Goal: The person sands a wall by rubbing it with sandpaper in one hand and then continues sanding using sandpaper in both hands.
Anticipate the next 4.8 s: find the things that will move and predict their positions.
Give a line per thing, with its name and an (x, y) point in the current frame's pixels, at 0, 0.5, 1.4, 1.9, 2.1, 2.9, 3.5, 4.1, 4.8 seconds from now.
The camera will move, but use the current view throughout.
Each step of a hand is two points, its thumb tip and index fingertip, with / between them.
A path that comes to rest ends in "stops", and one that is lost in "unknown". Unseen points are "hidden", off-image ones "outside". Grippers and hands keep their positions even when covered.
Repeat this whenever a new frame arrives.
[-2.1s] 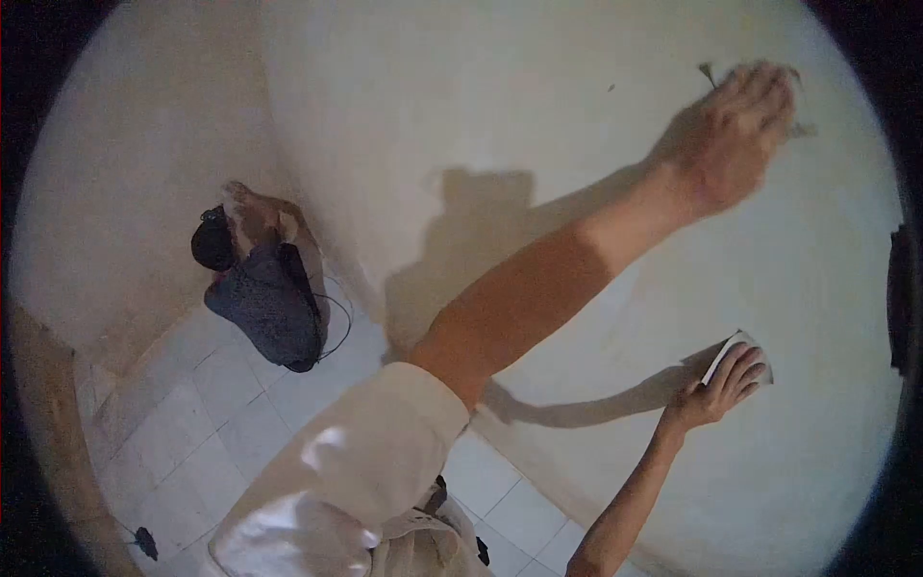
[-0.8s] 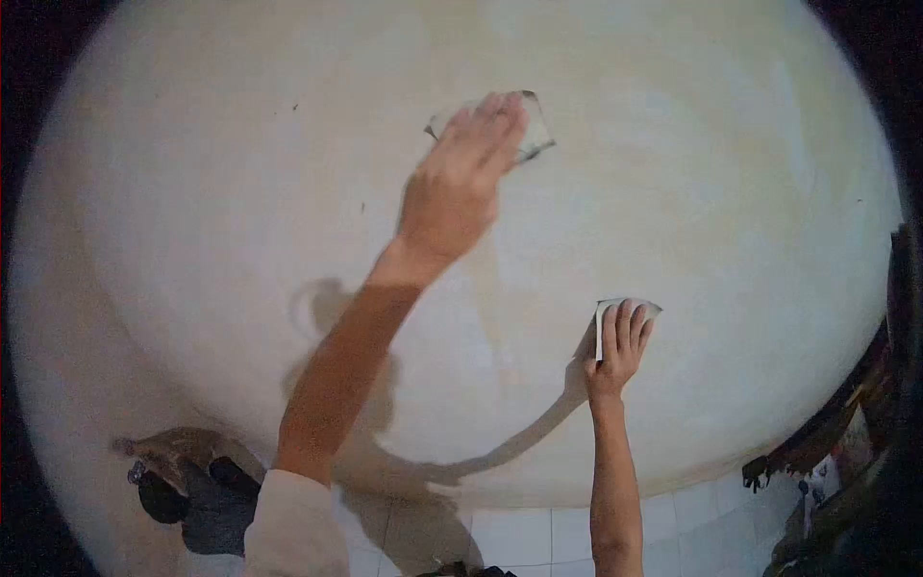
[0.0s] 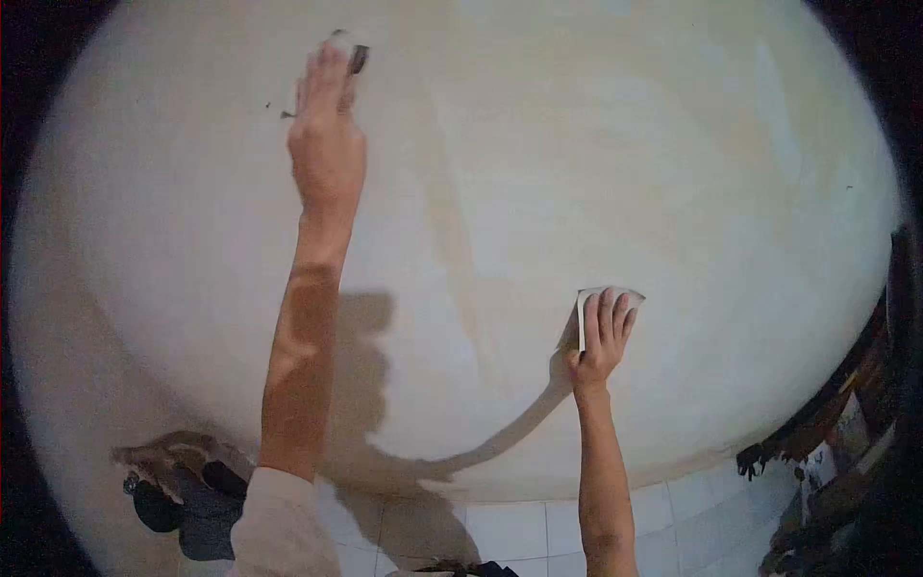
worn white sandpaper sheet: (327, 78) (381, 97) (326, 19) outside (388, 22) (283, 147) (296, 137) (310, 227) (449, 274)
left hand: (362, 102)/(374, 50) (374, 116)/(386, 66) (336, 36)/outside (379, 8)/outside (396, 28)/outside (269, 171)/(277, 124) (308, 161)/(311, 120) (332, 261)/(339, 217) (439, 298)/(465, 262)

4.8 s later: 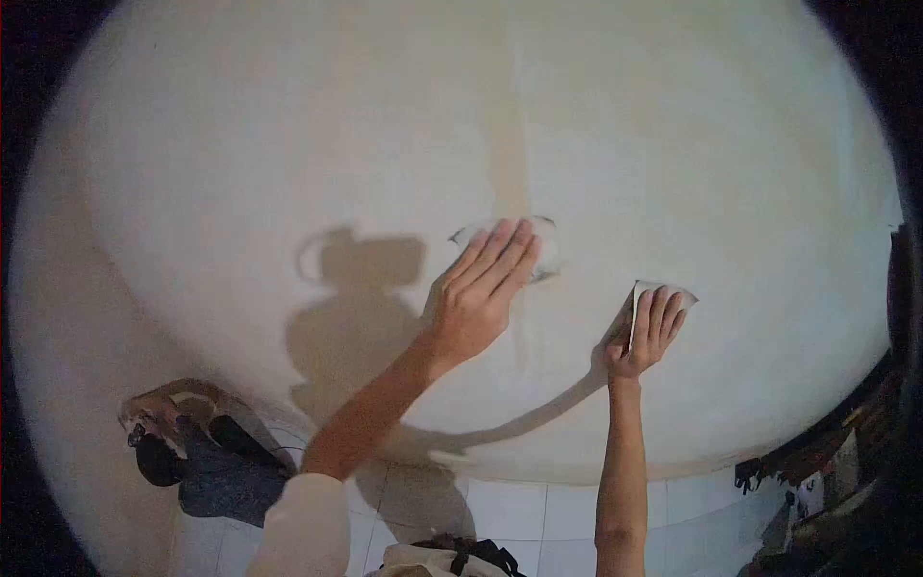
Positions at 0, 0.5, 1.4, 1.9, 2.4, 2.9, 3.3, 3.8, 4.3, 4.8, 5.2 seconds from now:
worn white sandpaper sheet: (506, 250) (502, 224) (417, 108) (456, 98) (425, 31) outside outside outside outside outside outside
left hand: (491, 274)/(527, 238) (471, 250)/(516, 210) (436, 153)/(453, 100) (438, 124)/(461, 68) (416, 63)/(453, 9) (381, 29)/outside (469, 13)/outside outside outside outside outside
right hand: (619, 338)/(645, 290) (628, 331)/(646, 291) (625, 331)/(648, 291) (625, 332)/(648, 291) (625, 338)/(646, 292) (627, 330)/(649, 290) (625, 335)/(647, 292) (624, 338)/(644, 292) (629, 332)/(649, 292) (635, 323)/(648, 292) (620, 341)/(644, 294)

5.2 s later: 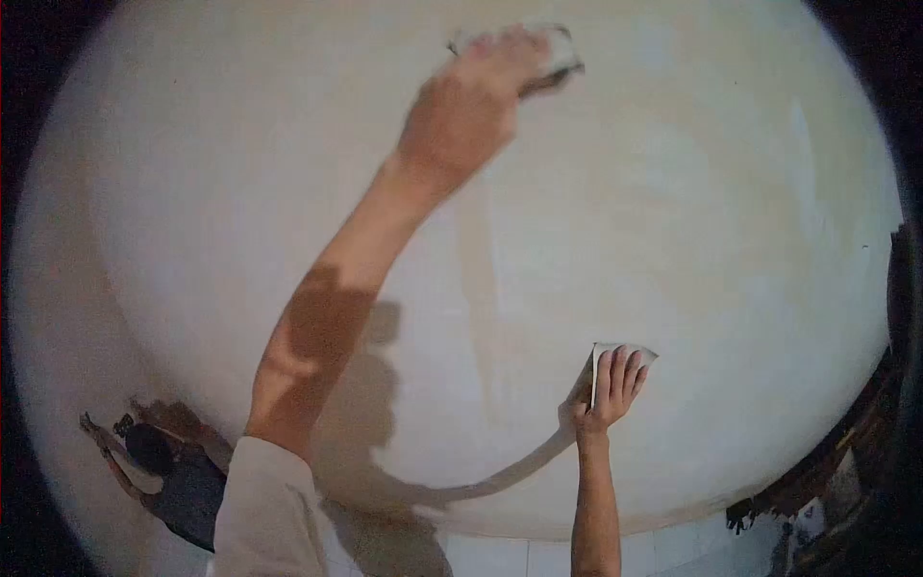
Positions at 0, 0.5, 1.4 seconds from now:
worn white sandpaper sheet: (519, 59) (443, 47) (416, 274)
left hand: (509, 83)/(535, 43) (439, 69)/(475, 27) (397, 288)/(412, 251)

